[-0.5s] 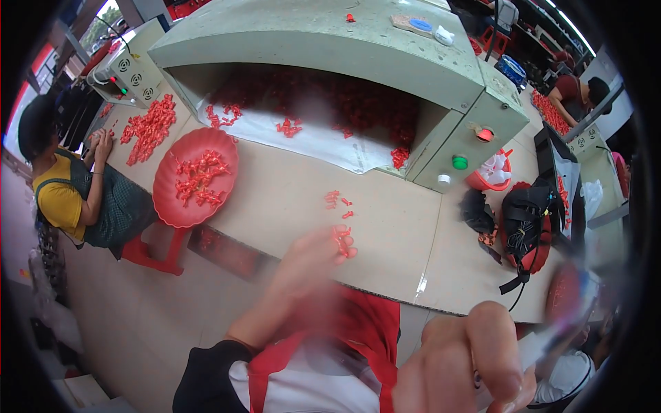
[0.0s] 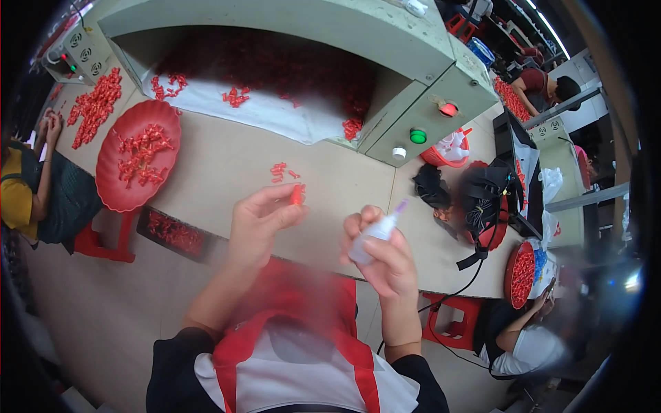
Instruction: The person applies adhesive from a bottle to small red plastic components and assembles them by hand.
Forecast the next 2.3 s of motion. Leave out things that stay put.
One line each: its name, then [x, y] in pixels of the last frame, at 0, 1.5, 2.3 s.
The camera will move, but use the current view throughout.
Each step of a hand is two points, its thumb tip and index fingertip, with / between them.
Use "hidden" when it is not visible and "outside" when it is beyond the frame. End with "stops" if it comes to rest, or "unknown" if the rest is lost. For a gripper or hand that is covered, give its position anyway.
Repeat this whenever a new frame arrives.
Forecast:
small white glue bottle: [374, 237] [348, 265] [349, 266]
small red plastic component: [296, 195] [296, 207] [295, 210]
left hand: [293, 208]/[295, 187] [297, 221]/[295, 200] [296, 222]/[297, 202]
right hand: [379, 248]/[376, 221] [337, 260]/[343, 241] [338, 259]/[344, 241]

